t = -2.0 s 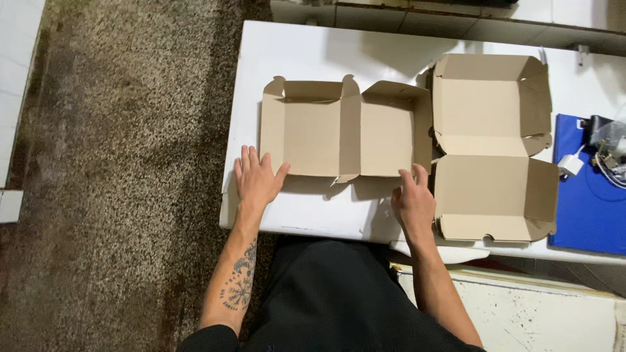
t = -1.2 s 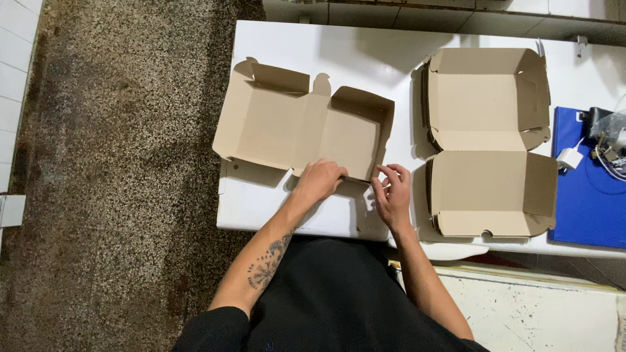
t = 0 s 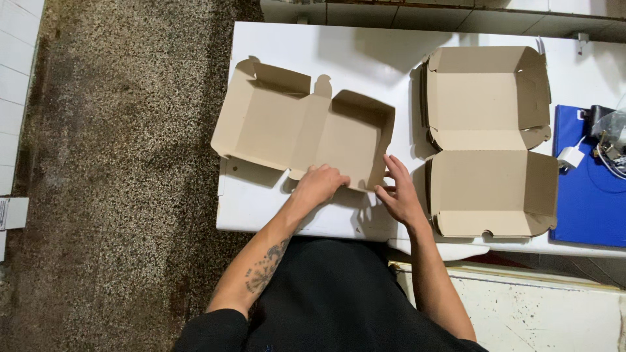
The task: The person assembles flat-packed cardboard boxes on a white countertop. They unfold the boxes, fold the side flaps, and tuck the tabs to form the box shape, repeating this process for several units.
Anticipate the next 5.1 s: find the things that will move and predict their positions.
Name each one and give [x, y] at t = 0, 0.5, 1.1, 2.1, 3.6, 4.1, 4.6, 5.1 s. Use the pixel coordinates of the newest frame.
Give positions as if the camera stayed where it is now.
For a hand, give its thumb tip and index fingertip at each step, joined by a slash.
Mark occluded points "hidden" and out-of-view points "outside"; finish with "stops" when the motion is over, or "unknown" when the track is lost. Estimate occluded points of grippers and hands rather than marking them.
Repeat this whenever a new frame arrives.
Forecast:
brown cardboard clamshell box: [307, 129] [302, 138] [306, 136] [307, 139] [304, 144] [304, 144] [306, 144] [315, 149]
left hand: [339, 183]/[346, 187] [363, 176]/[353, 154] [366, 174]/[347, 156] [341, 221]/[354, 194] [268, 198]/[279, 141] [266, 162]/[243, 130] [254, 115]/[239, 103] [260, 125]/[257, 108]
right hand: [376, 188]/[384, 154] [390, 166]/[383, 164] [360, 184]/[358, 179] [372, 203]/[374, 184] [354, 175]/[337, 132] [366, 203]/[376, 207] [323, 232]/[325, 240] [338, 230]/[338, 232]

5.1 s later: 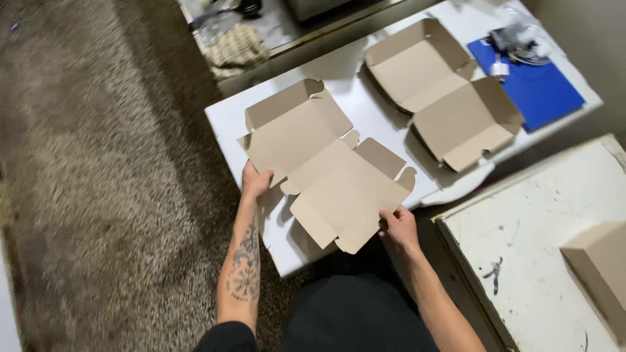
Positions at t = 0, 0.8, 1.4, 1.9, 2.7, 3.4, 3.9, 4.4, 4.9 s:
brown cardboard clamshell box: [324, 164] [442, 97] [440, 91] [445, 87] stops
left hand: [272, 170]/[261, 160] [376, 90]/[372, 85] [393, 83]/[376, 75] [395, 78]/[391, 73] [395, 82]/[389, 81] [437, 192]/[434, 183] [498, 256]/[493, 249] [578, 259]/[571, 251] [607, 252]/[592, 246]
right hand: [381, 214]/[381, 216] [503, 155]/[504, 159] [486, 140]/[487, 146] [497, 134]/[497, 140] [496, 134]/[496, 141] [490, 227]/[489, 233] [540, 349]/[535, 350] outside outside

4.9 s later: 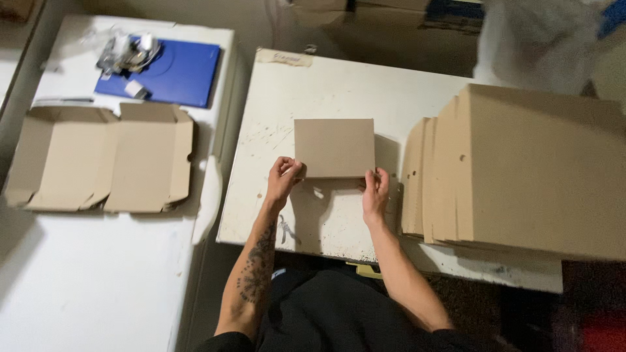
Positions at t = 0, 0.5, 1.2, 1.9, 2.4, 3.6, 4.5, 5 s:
brown cardboard clamshell box: [335, 149] [233, 211] [133, 313] [92, 307] [56, 330] [92, 291] [71, 318] [66, 333]
left hand: [300, 161]/[296, 163] [216, 256]/[200, 242] outside outside outside outside outside outside
right hand: [370, 170]/[376, 169] [271, 200]/[274, 184] [147, 297]/[144, 279] [44, 331]/[60, 274] [21, 349]/[15, 314] [75, 281]/[68, 262] [105, 259]/[98, 245] [75, 271]/[78, 260]

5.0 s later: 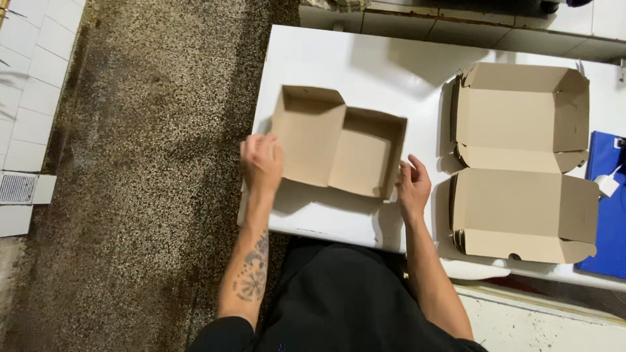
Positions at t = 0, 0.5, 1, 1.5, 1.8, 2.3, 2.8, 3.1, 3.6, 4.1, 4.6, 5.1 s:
brown cardboard clamshell box: [336, 145] [329, 140] [329, 135] [331, 132] [332, 133] [330, 134] [332, 136] [337, 134] [341, 121] [347, 121] [359, 128] [369, 127]
left hand: [274, 145]/[276, 142] [337, 196]/[340, 184] [336, 181]/[333, 176] [338, 181]/[334, 174] [337, 184]/[332, 171] [329, 178]/[329, 175] [327, 182]/[327, 176] [318, 180]/[321, 180] [298, 139]/[303, 138] [372, 187]/[362, 172] [335, 194]/[343, 186] [332, 180]/[335, 176]
right hand: [404, 163]/[410, 157] [381, 190]/[393, 170] [378, 183]/[386, 165] [375, 184]/[391, 162] [375, 186]/[392, 159] [377, 192]/[392, 162] [394, 194]/[395, 163] [375, 194]/[372, 188] [388, 186]/[383, 175] [370, 205]/[364, 195] [373, 167]/[385, 170] [359, 172]/[365, 179]

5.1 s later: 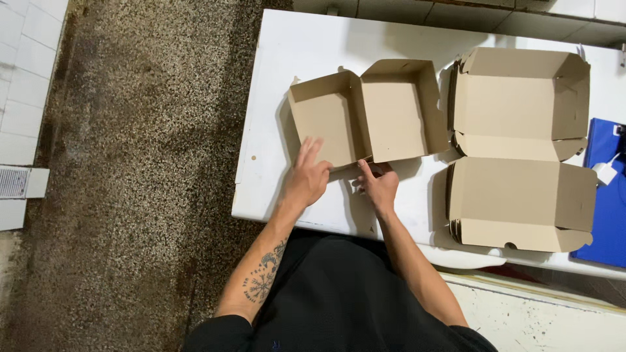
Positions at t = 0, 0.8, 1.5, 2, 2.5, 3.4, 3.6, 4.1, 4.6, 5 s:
brown cardboard clamshell box: [365, 114] [368, 116] [359, 129] [334, 132] [324, 133] [322, 132] [321, 133] [313, 136] [325, 129] [326, 132]
left hand: [327, 170]/[330, 166] [323, 172]/[298, 141] [286, 185]/[279, 149] [241, 163]/[250, 140] [368, 192]/[372, 186] [358, 191]/[367, 188] [354, 206]/[355, 201] [377, 145]/[354, 142] [383, 161]/[375, 139] [378, 158]/[374, 140]
right hand: [355, 161]/[361, 169] [350, 166]/[364, 172] [371, 167]/[368, 174] [405, 179]/[414, 185] [395, 179]/[404, 168] [388, 192]/[402, 164] [404, 177]/[415, 157] [389, 168]/[385, 163] [377, 182]/[381, 172] [382, 187]/[380, 172]

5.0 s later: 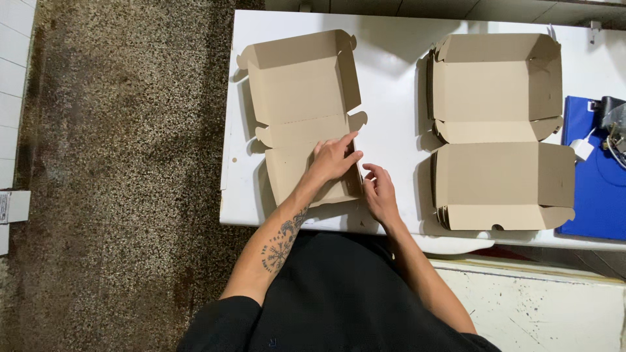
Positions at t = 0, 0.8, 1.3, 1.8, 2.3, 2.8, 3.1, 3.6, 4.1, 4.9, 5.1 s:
brown cardboard clamshell box: [307, 130] [309, 133] [307, 132] [316, 135] [350, 150] [491, 135] [508, 144] [505, 136] stops
left hand: [361, 152]/[356, 134] [338, 181]/[340, 165] [272, 190]/[257, 163] [272, 169]/[266, 146] [288, 178]/[292, 178] [401, 170]/[436, 116] [444, 166]/[449, 129] [427, 182]/[427, 165] [418, 207]/[417, 198] outside/[402, 351] outside
right hand: [368, 181]/[364, 166] [360, 205]/[356, 177] [347, 196]/[377, 163] [362, 194]/[379, 186] [359, 217]/[370, 220] [486, 241]/[503, 245] [513, 214]/[531, 220] [512, 209]/[513, 216] [491, 265]/[480, 275] outside outside

